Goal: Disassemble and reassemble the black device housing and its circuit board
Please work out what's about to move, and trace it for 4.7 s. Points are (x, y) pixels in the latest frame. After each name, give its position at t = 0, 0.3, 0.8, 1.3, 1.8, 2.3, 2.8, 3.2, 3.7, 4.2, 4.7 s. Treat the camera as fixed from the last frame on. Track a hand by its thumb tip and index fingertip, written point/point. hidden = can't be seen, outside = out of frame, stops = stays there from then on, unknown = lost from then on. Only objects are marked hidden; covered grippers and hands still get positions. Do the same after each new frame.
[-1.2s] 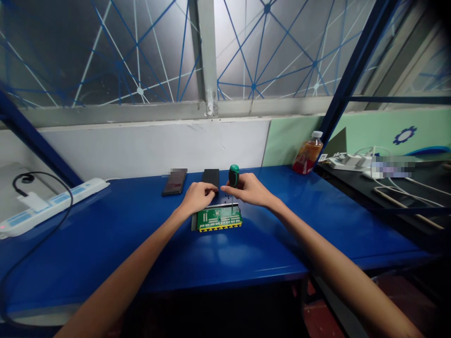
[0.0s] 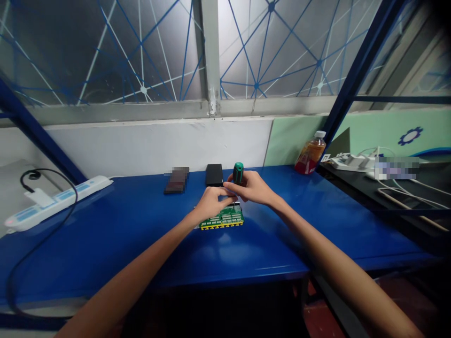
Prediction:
green-handled screwdriver: (237, 178) (235, 178) (237, 178) (235, 177) (234, 177) (237, 176) (246, 168) (248, 167) (229, 182) (225, 188) (223, 189)
left hand: (236, 198)/(239, 198) (236, 200)/(239, 200) (235, 201)/(239, 201) (235, 201)/(237, 202) (235, 201)/(238, 201) (233, 201)/(238, 200) (224, 194)/(229, 192) (220, 192)/(226, 190) (224, 212)/(228, 211) (220, 215)/(223, 214) (221, 217)/(224, 214)
right hand: (227, 185)/(229, 187) (226, 186)/(229, 188) (226, 186)/(230, 191) (225, 188)/(233, 192) (224, 186)/(236, 195) (226, 181)/(239, 192) (233, 170)/(240, 181) (234, 169)/(240, 182) (218, 192)/(226, 201) (213, 198)/(222, 207) (213, 200)/(221, 207)

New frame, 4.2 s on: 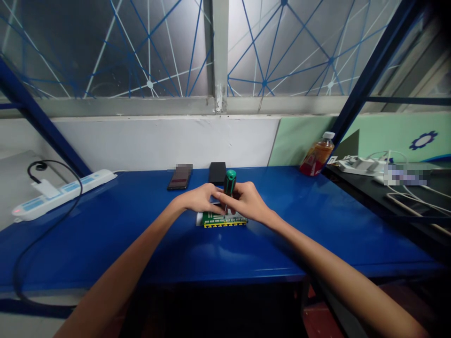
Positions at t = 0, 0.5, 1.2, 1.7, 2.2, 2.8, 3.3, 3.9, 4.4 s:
left hand: (224, 213)/(227, 212) (225, 215)/(228, 213) (219, 202)/(218, 205) (229, 208)/(230, 207) (233, 212)/(231, 210) (231, 211)/(232, 210) stops
right hand: (217, 196)/(226, 205) (217, 198)/(225, 206) (221, 202)/(226, 200) (230, 202)/(230, 199) (223, 198)/(226, 195) (222, 201)/(224, 196) stops

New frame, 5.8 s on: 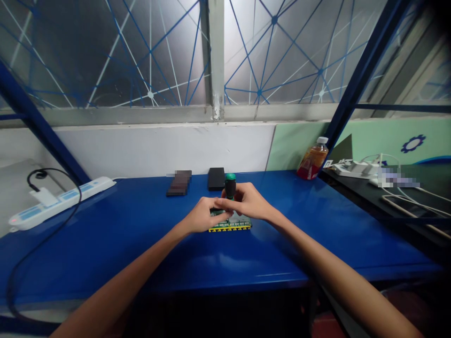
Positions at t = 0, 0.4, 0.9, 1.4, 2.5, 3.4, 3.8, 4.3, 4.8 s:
green-handled screwdriver: (230, 190) (232, 190) (233, 190) (233, 183) (239, 178) (230, 186) (229, 187) (228, 186) (226, 186)
green circuit board with yellow ports: (230, 223) (230, 222) (229, 222) (230, 221) (229, 220) (240, 226) stops
metal housing base with silver interior: hidden hidden hidden hidden (225, 219) (235, 225) stops
left hand: (231, 215)/(234, 214) (230, 214)/(234, 215) (230, 216)/(235, 214) (229, 214)/(234, 212) (215, 207)/(220, 209) (223, 212)/(226, 213) (224, 212)/(226, 213) (227, 211)/(229, 213) (227, 212)/(226, 211)
right hand: (220, 202)/(224, 203) (221, 200)/(224, 202) (220, 200)/(224, 201) (224, 192)/(229, 197) (228, 182)/(236, 191) (221, 192)/(229, 200) (220, 193)/(231, 201) (220, 196)/(224, 194) (218, 199)/(223, 196)

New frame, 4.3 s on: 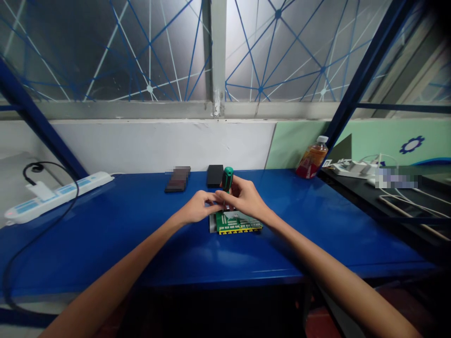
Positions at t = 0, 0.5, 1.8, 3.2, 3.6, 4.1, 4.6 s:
right hand: (218, 193)/(222, 190) (217, 195)/(222, 193) (217, 195)/(221, 194) (217, 193)/(225, 199) stops

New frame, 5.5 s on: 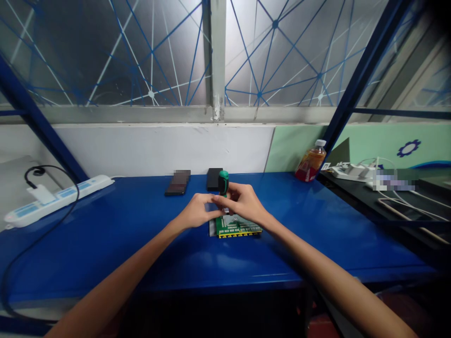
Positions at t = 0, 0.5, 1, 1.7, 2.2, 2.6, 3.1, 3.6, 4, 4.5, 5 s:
green-handled screwdriver: (223, 186) (232, 183) (235, 181) (251, 171) (247, 190) (236, 204) stops
green circuit board with yellow ports: (237, 225) (237, 225) (237, 225) (237, 224) (237, 224) (229, 206) (216, 189) (218, 178) (218, 178) (220, 179) (218, 186)
left hand: (225, 211)/(226, 208) (223, 206)/(227, 207) (218, 203)/(223, 203) (233, 228)/(232, 216) (233, 241)/(233, 217) (224, 218)/(226, 198) (212, 199)/(213, 182) (209, 191)/(201, 167) (209, 190)/(200, 166) (210, 181)/(208, 193) (207, 179)/(194, 204)
right hand: (216, 197)/(222, 200) (222, 190)/(227, 196) (223, 186)/(226, 191) (241, 175)/(250, 183) (242, 193)/(253, 195) (243, 183)/(250, 182) (227, 200)/(228, 178) (230, 190)/(233, 169) (229, 189)/(233, 166) (234, 177)/(235, 180) (236, 173)/(239, 186)

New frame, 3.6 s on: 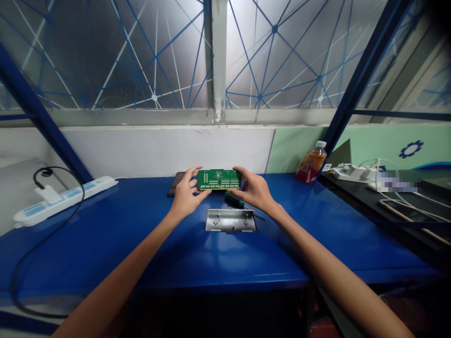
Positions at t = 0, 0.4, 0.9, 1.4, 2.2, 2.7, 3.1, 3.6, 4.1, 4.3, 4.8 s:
green circuit board with yellow ports: (219, 179) (219, 179) (221, 180) (219, 187) (220, 189) (219, 189) (219, 190) (219, 189) (225, 190) (232, 196) (236, 211)
left hand: (210, 191)/(202, 168) (210, 190)/(202, 167) (211, 182)/(209, 193) (208, 180)/(196, 205) (209, 180)/(198, 206) (207, 179)/(203, 207) (205, 180)/(205, 204) (204, 178)/(207, 200) (209, 181)/(209, 206) (219, 191)/(217, 210) (225, 219)/(228, 205)
right hand: (231, 190)/(234, 170) (230, 190)/(234, 168) (235, 178)/(236, 181) (237, 174)/(240, 187) (235, 175)/(242, 189) (236, 176)/(233, 183) (235, 180)/(231, 184) (235, 179)/(233, 185) (239, 190)/(240, 184) (243, 194)/(243, 195) (251, 221)/(245, 206)

